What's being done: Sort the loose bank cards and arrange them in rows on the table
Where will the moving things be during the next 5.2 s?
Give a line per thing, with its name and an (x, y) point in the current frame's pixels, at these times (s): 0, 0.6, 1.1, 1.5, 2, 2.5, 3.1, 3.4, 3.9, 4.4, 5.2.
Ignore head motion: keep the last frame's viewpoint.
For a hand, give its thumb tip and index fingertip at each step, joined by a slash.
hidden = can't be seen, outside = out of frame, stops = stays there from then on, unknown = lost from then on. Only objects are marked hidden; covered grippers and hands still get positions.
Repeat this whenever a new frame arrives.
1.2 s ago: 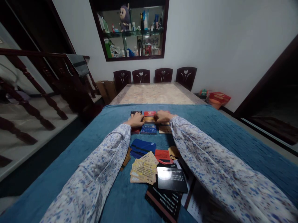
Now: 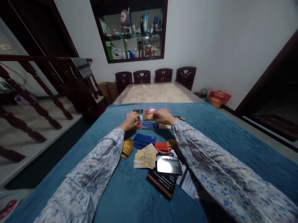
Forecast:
left hand: (138, 120)/(139, 121) (129, 129)/(131, 131) (119, 140)/(121, 141) (117, 145)/(120, 145) (117, 152)/(124, 146) (117, 153)/(125, 146) (118, 154)/(123, 148) (118, 156)/(122, 149) (117, 156)/(120, 152) (115, 151)/(118, 149) (116, 148)/(120, 143)
right hand: (156, 118)/(155, 119) (147, 127)/(146, 127) (140, 136)/(139, 137) (133, 146)/(132, 145) (126, 160)/(131, 149) (126, 161)/(131, 149) (129, 159)/(130, 153) (130, 160)/(131, 152) (131, 152)/(132, 152) (133, 146)/(131, 146) (135, 145)/(131, 139)

